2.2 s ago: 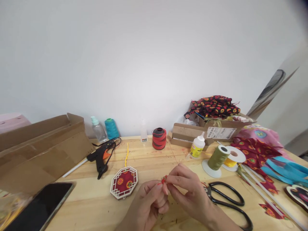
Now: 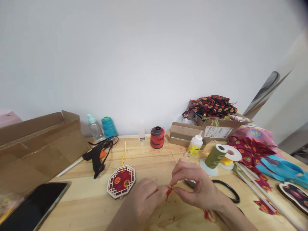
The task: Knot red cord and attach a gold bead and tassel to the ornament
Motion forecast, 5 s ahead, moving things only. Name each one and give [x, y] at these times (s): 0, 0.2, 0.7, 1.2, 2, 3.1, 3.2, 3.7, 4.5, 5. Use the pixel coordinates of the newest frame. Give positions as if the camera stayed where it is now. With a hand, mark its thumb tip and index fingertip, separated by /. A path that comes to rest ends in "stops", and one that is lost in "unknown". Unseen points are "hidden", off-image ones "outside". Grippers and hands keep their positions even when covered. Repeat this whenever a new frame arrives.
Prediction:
green tassel with red cord: [169, 192] [169, 191] [169, 192] [170, 192] [167, 190] [165, 186] [165, 186] [165, 185] stops
left hand: [162, 196]/[169, 192] [163, 196]/[169, 195] [164, 197]/[170, 197] [165, 196]/[171, 196] [165, 194]/[163, 210] [162, 187]/[167, 200] [163, 187]/[167, 201] [164, 186]/[168, 201] [161, 182]/[166, 193] [163, 182]/[168, 195]
right hand: [177, 186]/[170, 188] [176, 185]/[170, 188] [180, 185]/[174, 191] [181, 186]/[177, 191] [175, 183]/[170, 188] [170, 182]/[169, 187] [170, 183]/[171, 189] [171, 181]/[171, 184] [171, 171]/[168, 180] [171, 177]/[172, 184]

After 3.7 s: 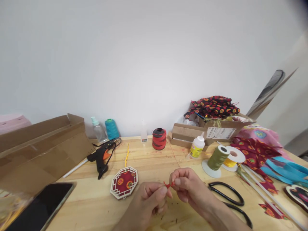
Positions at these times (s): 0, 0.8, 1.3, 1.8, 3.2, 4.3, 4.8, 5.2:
green tassel with red cord: [167, 186] [165, 183] [166, 185] [165, 184] [167, 202] [178, 194] [168, 203] [165, 192]
black-handled scissors: [223, 198] [223, 198] [223, 198] [223, 198] [223, 198] [223, 198] [223, 198] [211, 191]
left hand: [166, 188]/[170, 203] [163, 183]/[168, 194] [165, 184]/[170, 196] [162, 185]/[168, 196] [173, 184]/[180, 194] [186, 172]/[186, 196] [166, 187]/[175, 195] unknown
right hand: [173, 182]/[173, 186] [173, 172]/[170, 181] [173, 179]/[174, 186] [170, 176]/[172, 184] [181, 177]/[173, 175] [183, 164]/[177, 169] [180, 185]/[173, 186] [216, 212]/[203, 201]

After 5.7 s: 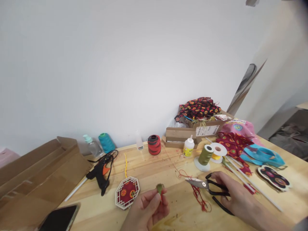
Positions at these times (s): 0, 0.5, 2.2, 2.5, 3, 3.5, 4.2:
green tassel with red cord: [160, 189] [158, 184] hidden [176, 184] [169, 182] [177, 186] [176, 187]
black-handled scissors: [210, 187] [208, 197] [192, 192] [190, 199] [197, 193] [195, 194] [196, 195]
left hand: [162, 195]/[165, 192] [161, 203]/[162, 199] unknown
right hand: [222, 195]/[210, 181] [213, 200]/[202, 179] [186, 188]/[188, 172] [192, 204]/[186, 180] [195, 206]/[190, 182] [190, 207]/[185, 179] [192, 211]/[186, 184]

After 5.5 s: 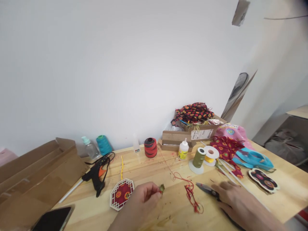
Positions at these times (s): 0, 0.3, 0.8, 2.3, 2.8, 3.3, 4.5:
green tassel with red cord: [161, 189] [163, 190] [163, 211] [159, 211] [141, 181] [137, 191] [144, 202]
left hand: [163, 194]/[161, 199] [162, 192]/[163, 200] [163, 188]/[167, 187] unknown
right hand: [219, 199]/[208, 193] [162, 196]/[158, 198] [157, 192]/[154, 210] [155, 215]/[156, 186] [144, 185]/[138, 178] [151, 185]/[145, 181] unknown

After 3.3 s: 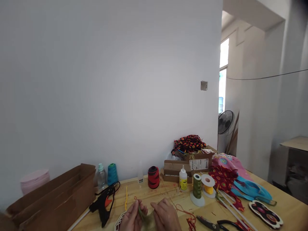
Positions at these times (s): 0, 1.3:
green tassel with red cord: [144, 216] [151, 222]
left hand: [142, 203]/[141, 201] [150, 207]/[152, 213]

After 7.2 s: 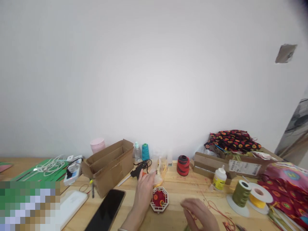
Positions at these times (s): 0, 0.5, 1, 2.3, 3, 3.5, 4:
left hand: [152, 182]/[159, 175] [151, 186]/[153, 184] [153, 186]/[158, 182] [149, 181]/[150, 174] [149, 177]/[152, 173] [142, 174]/[148, 170] [145, 175]/[152, 169]
right hand: [187, 209]/[179, 205] [162, 182]/[160, 176] [159, 181]/[158, 176] [156, 180]/[155, 174] [157, 176]/[153, 170] [154, 178]/[150, 177] [152, 178]/[150, 178]

